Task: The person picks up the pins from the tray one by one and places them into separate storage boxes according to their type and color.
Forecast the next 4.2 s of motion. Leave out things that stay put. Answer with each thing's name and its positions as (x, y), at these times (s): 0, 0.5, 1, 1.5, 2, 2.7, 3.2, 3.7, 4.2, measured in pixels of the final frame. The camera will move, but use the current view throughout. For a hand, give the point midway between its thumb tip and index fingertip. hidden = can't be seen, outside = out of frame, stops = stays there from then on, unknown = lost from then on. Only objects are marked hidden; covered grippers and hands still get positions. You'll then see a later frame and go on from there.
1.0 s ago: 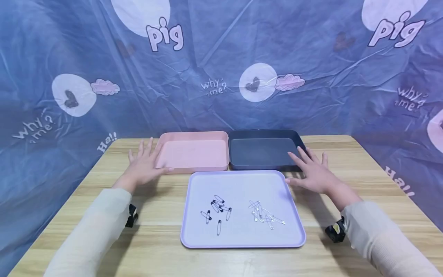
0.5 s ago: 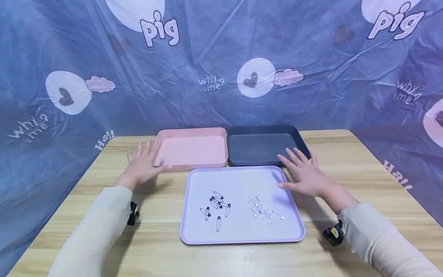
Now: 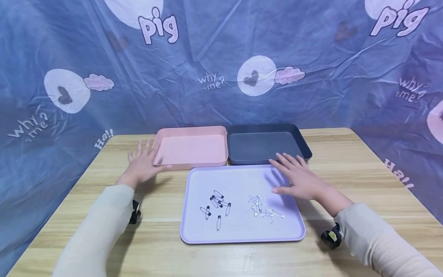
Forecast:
silver safety pin: (254, 199) (254, 199) (254, 199) (254, 199) (254, 199) (252, 198) (253, 197) (252, 194) (251, 187)
right hand: (277, 176) (271, 183) (267, 187) (262, 193) (260, 197) (261, 199) (263, 199) (261, 195) (257, 189)

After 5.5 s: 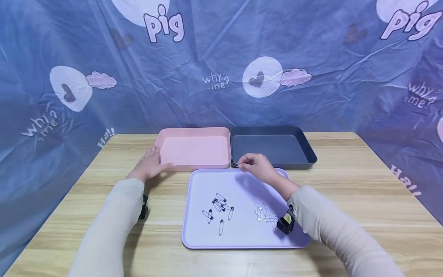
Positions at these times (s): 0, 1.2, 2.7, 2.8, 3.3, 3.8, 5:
silver safety pin: (235, 164) (221, 150) (202, 148) (202, 149) (204, 153) stops
right hand: (244, 167) (228, 150) (210, 149) (210, 150) (211, 153) (210, 149) (222, 154)

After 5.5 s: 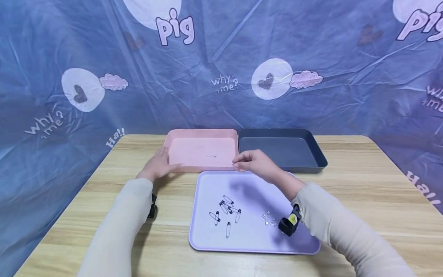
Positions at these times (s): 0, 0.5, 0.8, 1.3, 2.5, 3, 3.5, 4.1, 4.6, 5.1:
right hand: (238, 165) (247, 177) (254, 181) (265, 191) (271, 204) (270, 207) (270, 205) (269, 199) (270, 206) (269, 203)

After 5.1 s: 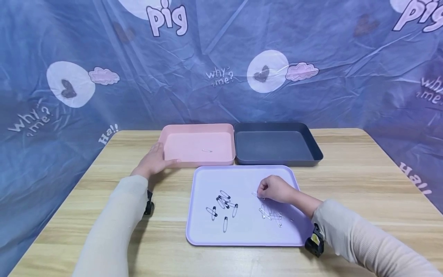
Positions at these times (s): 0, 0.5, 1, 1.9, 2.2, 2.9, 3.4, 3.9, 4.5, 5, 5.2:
silver safety pin: (257, 195) (255, 190) (247, 179) (234, 161) (228, 155) (217, 148) (213, 150) (208, 153) stops
right hand: (265, 197) (259, 189) (251, 179) (239, 160) (233, 154) (222, 148) (218, 149) (214, 153) (214, 155) (215, 152) (216, 151)

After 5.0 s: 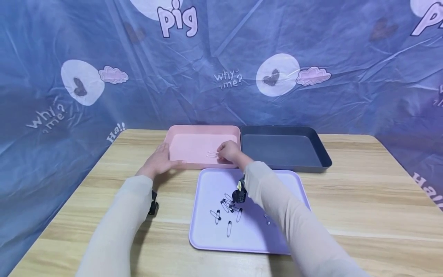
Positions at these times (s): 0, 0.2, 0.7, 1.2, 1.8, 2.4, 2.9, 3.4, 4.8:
right hand: (221, 155) (222, 154) (230, 153) (234, 158) (242, 166) (252, 180) (263, 191) (275, 201) (301, 222)

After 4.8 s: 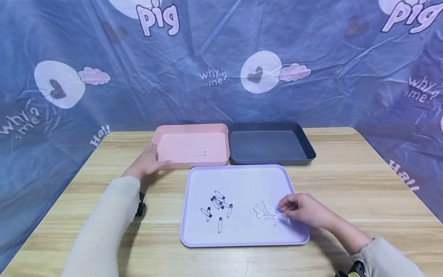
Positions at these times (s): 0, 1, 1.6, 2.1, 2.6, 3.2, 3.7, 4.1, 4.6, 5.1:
silver safety pin: (282, 218) (281, 218) (273, 210) (262, 201) (248, 184) (233, 169) (224, 163) (221, 158) (216, 153) (211, 150)
right hand: (287, 214) (288, 222) (280, 212) (269, 202) (255, 187) (240, 172) (231, 166) (226, 160) (221, 155) (217, 152)

